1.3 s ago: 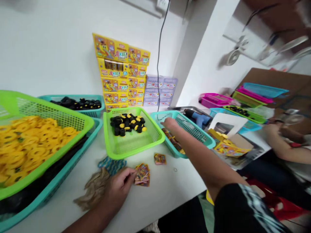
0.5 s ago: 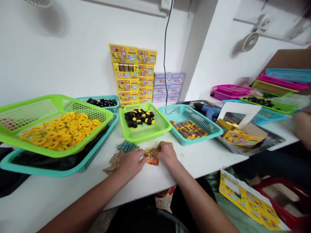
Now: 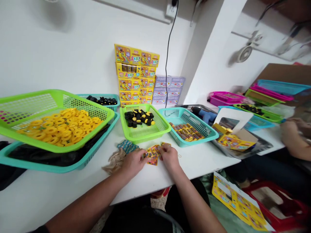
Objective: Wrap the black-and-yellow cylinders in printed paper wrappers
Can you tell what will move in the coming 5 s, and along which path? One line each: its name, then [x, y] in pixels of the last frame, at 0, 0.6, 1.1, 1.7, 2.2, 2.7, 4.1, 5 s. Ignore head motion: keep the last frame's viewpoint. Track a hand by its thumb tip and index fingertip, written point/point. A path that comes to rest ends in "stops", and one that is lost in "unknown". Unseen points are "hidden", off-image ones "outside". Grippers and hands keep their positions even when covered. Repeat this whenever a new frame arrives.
black-and-yellow cylinder: hidden hidden hidden hidden [153, 145] [157, 156] [159, 156] [156, 159]
printed yellow paper wrapper: [153, 152] [155, 151] [143, 144] [144, 150] [147, 153] [150, 155] [150, 158] [148, 162]
left hand: [148, 157]/[147, 154] [149, 152]/[151, 152] [141, 143]/[140, 152] [148, 151]/[140, 154] [148, 155]/[142, 159] [151, 162]/[148, 161] [152, 164]/[152, 158] [151, 158]/[150, 160]
right hand: [158, 148]/[158, 152] [162, 145]/[162, 150] [140, 124]/[142, 127] [129, 122]/[132, 123] [148, 147]/[147, 144] [152, 162]/[155, 155] [156, 159]/[157, 153] [153, 161]/[154, 156]

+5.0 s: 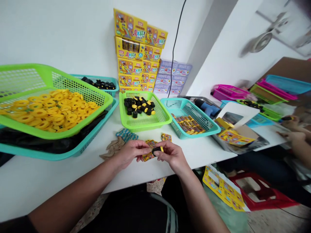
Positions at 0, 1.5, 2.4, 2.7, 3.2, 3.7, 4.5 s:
black-and-yellow cylinder: [157, 151] [151, 148] [152, 150] [151, 147] [148, 147] [144, 145] [145, 145]
printed yellow paper wrapper: [148, 153] [147, 150] [148, 150] [148, 146] [147, 145] [144, 143] [144, 142]
left hand: [152, 149]/[150, 151] [151, 146]/[147, 150] [149, 143]/[148, 148] [147, 143]/[146, 141] [146, 140]/[149, 142] [144, 135]/[147, 141] [145, 137]/[146, 139]
right hand: [154, 153]/[155, 147] [151, 151]/[149, 146] [149, 152]/[151, 146] [148, 149]/[150, 142] [147, 150]/[148, 140] [148, 149]/[144, 142] [147, 148]/[145, 142]

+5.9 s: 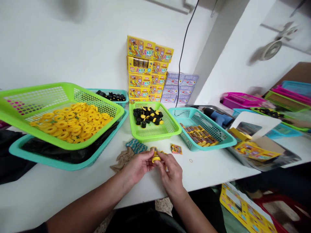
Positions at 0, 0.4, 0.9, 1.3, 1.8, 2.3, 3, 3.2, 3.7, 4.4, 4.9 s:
black-and-yellow cylinder: [155, 157] [155, 159] [157, 159] [156, 159] [160, 159] [172, 142] [184, 126] [184, 126] [184, 126] hidden hidden
printed yellow paper wrapper: [155, 155] [155, 157] [157, 157] [157, 158] [159, 158] [172, 142] [184, 126] [184, 126] [184, 126] hidden hidden
printed yellow paper wrapper: hidden hidden hidden hidden hidden hidden [159, 156] [157, 154] [162, 155] [161, 148] [159, 150]
left hand: [153, 151]/[155, 152] [155, 152]/[157, 154] [156, 154]/[159, 156] [157, 155]/[158, 156] [159, 157]/[157, 156] [151, 149]/[145, 156] [158, 157]/[153, 157] [156, 156]/[153, 158] [159, 158]/[155, 159] [161, 150]/[158, 156] [161, 152]/[155, 156]
right hand: [158, 162]/[156, 154] [157, 162]/[156, 156] [158, 161]/[155, 156] [160, 162]/[155, 157] [155, 168]/[154, 159] [184, 120]/[186, 121] [169, 156]/[170, 161] [166, 158]/[167, 156] [169, 157]/[166, 153] [164, 150]/[167, 154] [145, 126]/[143, 125]

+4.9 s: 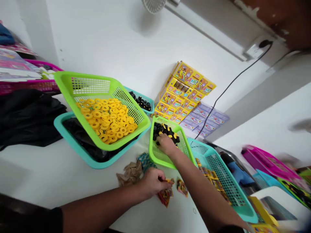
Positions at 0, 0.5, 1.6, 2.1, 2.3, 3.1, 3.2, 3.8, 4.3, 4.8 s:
black-and-yellow cylinder: hidden hidden [186, 198] [188, 200] [186, 199] [180, 198] [181, 198] [176, 201] [182, 197] [175, 195]
printed yellow paper wrapper: [169, 182] [169, 181] [175, 193] [179, 198] [179, 198] [176, 199] [176, 201] [170, 205] [176, 192] [175, 190]
left hand: [171, 184]/[163, 187] [172, 187]/[162, 186] [178, 204]/[172, 200] [178, 200]/[173, 196] [178, 200]/[174, 197] [180, 202]/[177, 197] [179, 199]/[177, 197] [179, 194]/[172, 194] [177, 183]/[170, 188] [175, 185]/[176, 187]

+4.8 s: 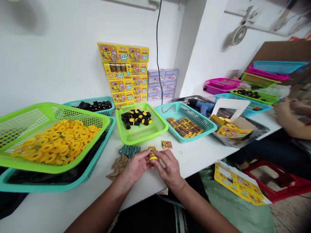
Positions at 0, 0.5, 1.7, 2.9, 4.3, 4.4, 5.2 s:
black-and-yellow cylinder: [153, 156] [152, 156] [152, 158] [153, 157] [155, 168] [155, 169] [159, 157]
printed yellow paper wrapper: [152, 153] [151, 153] [152, 155] [153, 153] [155, 162] [156, 162] [158, 153]
left hand: [151, 149]/[153, 150] [149, 147]/[153, 149] [151, 151]/[152, 153] [152, 151]/[152, 150] [154, 158]/[153, 157] [154, 158]/[153, 158] [158, 164]/[157, 149]
right hand: [155, 160]/[153, 152] [153, 161]/[152, 153] [155, 161]/[151, 156] [156, 160]/[157, 158] [154, 173]/[157, 158] [154, 173]/[157, 158] [159, 161]/[162, 155]

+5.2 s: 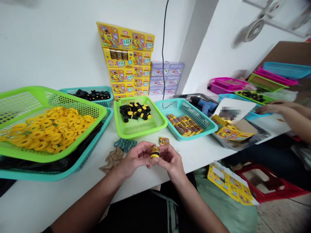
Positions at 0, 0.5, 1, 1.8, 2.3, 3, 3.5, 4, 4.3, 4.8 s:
black-and-yellow cylinder: [155, 153] [156, 153] [155, 153] [149, 153] [152, 152] [153, 153] [151, 154] [150, 152] [149, 153] [149, 151]
printed yellow paper wrapper: [155, 150] [156, 150] [156, 149] [147, 147] [146, 148] [148, 149] [148, 151] [149, 148] [148, 150] [148, 148]
left hand: [154, 161]/[154, 146] [154, 157]/[155, 149] [152, 155]/[154, 149] [147, 146]/[144, 146] [148, 149]/[143, 144] [150, 148]/[148, 150] [149, 148]/[147, 145] [147, 146]/[149, 147] stops
right hand: [155, 158]/[159, 152] [155, 157]/[158, 150] [152, 158]/[159, 153] [148, 158]/[155, 153] [152, 156]/[154, 149] [153, 158]/[155, 152] [152, 158]/[152, 150] [151, 157]/[149, 149] [151, 157]/[147, 149] [151, 155]/[150, 146]

